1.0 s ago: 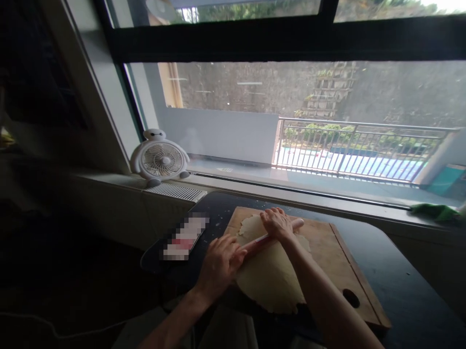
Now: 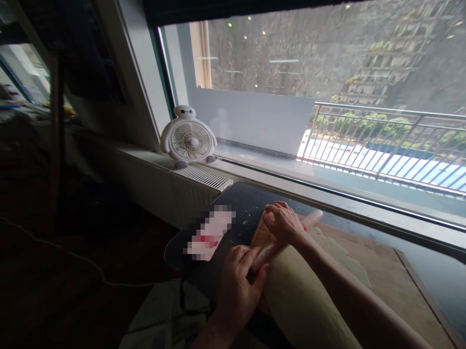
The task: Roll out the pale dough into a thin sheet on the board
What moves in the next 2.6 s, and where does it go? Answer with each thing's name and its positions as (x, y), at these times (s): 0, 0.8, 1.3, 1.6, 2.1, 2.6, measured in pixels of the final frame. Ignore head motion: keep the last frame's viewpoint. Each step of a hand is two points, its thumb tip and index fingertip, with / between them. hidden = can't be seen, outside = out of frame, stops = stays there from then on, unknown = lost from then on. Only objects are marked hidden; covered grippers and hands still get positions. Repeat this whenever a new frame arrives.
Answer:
wooden rolling pin with red label: (280, 244) (276, 246) (291, 252) (310, 266) (302, 254) (303, 254)
pale dough sheet: (306, 287) (297, 273) (310, 285) (316, 293) (307, 290) (307, 289)
left hand: (265, 267)/(265, 250) (265, 272)/(264, 249) (263, 273)/(266, 253) (260, 266)/(256, 239) (256, 264)/(248, 236) (256, 264)/(249, 235)
right hand: (267, 215)/(265, 211) (262, 214)/(260, 208) (287, 228)/(281, 226) (274, 234)/(271, 229) (268, 219)/(266, 213) (270, 217)/(268, 212)

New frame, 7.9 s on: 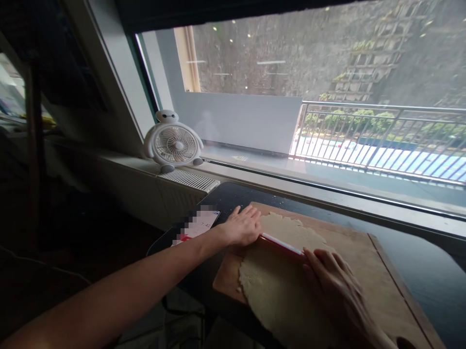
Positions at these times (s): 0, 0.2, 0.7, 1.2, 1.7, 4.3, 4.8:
wooden rolling pin with red label: (285, 248) (286, 243) (285, 249) (286, 251) (284, 258) (301, 252) (298, 249)
left hand: (261, 224)/(262, 214) (273, 209)/(267, 199) (273, 213)/(269, 202) (269, 221)/(268, 209) (268, 224)/(269, 211) (293, 200)/(290, 199) (289, 203)/(282, 200)
right hand: (308, 269)/(303, 252) (307, 260)/(302, 248) (311, 268)/(304, 253) (314, 282)/(306, 257) (326, 294)/(313, 268) (344, 292)/(330, 270) unknown

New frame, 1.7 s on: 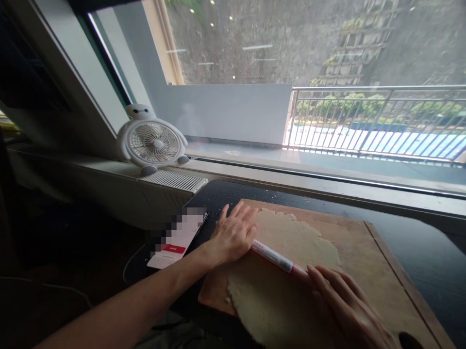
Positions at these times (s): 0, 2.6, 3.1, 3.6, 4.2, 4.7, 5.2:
wooden rolling pin with red label: (277, 259) (296, 249) (293, 244) (297, 251) (294, 251) (294, 252) (316, 253)
left hand: (258, 223)/(260, 208) (286, 193)/(283, 191) (281, 196)/(274, 193) (273, 210)/(277, 205) (279, 206)/(279, 201) (282, 197)/(282, 198) (322, 196)/(311, 195)
right hand: (322, 297)/(308, 269) (342, 293)/(327, 268) unknown

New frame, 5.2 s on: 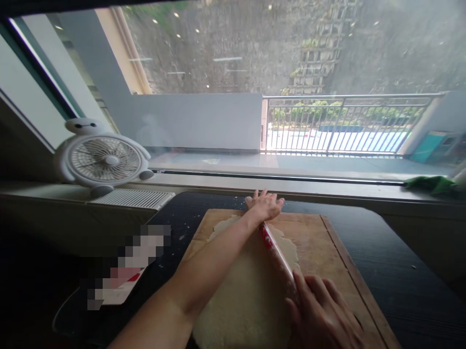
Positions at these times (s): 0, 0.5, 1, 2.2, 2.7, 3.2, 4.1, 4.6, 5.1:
wooden rolling pin with red label: (277, 256) (280, 259) (276, 254) (248, 254) (255, 268) (252, 263) (269, 285) (264, 274) (269, 260)
left hand: (282, 199)/(276, 199) (290, 200)/(282, 201) (280, 204)/(281, 206) (231, 278)/(238, 258) (235, 297)/(247, 270) (237, 289)/(243, 270) (247, 307)/(254, 283) (246, 269)/(247, 249) unknown
right hand: (295, 299)/(291, 276) (294, 301)/(295, 275) (306, 298)/(301, 273) (264, 226)/(261, 217) (287, 241)/(278, 230) (270, 220)/(268, 217) (289, 252)/(285, 231) (288, 250)/(288, 237) (305, 256)/(303, 252)

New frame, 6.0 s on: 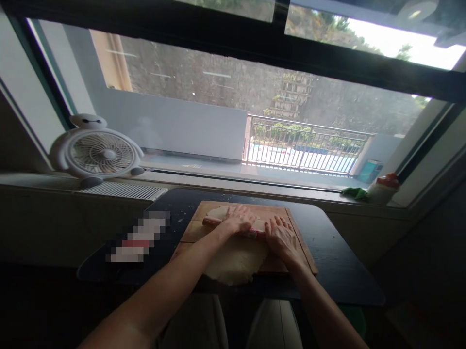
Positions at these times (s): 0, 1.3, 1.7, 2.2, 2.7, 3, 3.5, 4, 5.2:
wooden rolling pin with red label: (248, 231) (256, 243) (295, 236) (279, 226) (280, 225) (279, 225) (264, 229) (253, 226) (256, 215)
pale dough sheet: (234, 245) (227, 247) (229, 242) (235, 236) (236, 221) (232, 225) (227, 235) (223, 235) (228, 239)
left hand: (256, 217)/(252, 215) (245, 212)/(242, 210) (246, 210)/(240, 211) (241, 212)/(245, 214) (231, 196)/(229, 196) (221, 201)/(219, 203) (211, 211)/(207, 218) (199, 210)/(198, 205) (200, 219)/(202, 209)
right hand: (267, 223)/(269, 221) (264, 248)/(261, 246) (315, 251)/(311, 248) (290, 243)/(289, 236) (290, 243)/(290, 235) (291, 243)/(290, 235) (284, 247)/(281, 238) (225, 200)/(227, 206) (224, 198)/(228, 201)

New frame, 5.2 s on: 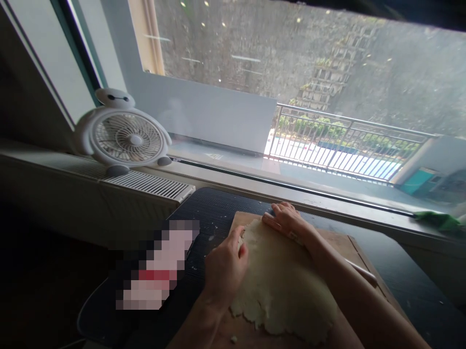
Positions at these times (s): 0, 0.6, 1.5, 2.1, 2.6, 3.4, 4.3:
wooden rolling pin with red label: (317, 247) (314, 252) (310, 240) (312, 251) (310, 248) (313, 264) (308, 246)
pale dough sheet: (280, 281) (280, 278) (279, 278) (278, 283) (292, 294) (282, 295) (283, 291)
left hand: (243, 245)/(244, 227) (243, 245)/(245, 229) (243, 246)/(244, 228) (243, 247)/(245, 229) (249, 277)/(245, 242) (260, 220)/(258, 223) (263, 221)/(262, 224)
right hand: (269, 213)/(271, 214) (269, 215)/(268, 212) (267, 201)/(267, 210) (258, 218)/(260, 208) (269, 210)/(270, 206) (283, 237)/(279, 230) (284, 220)/(282, 214)

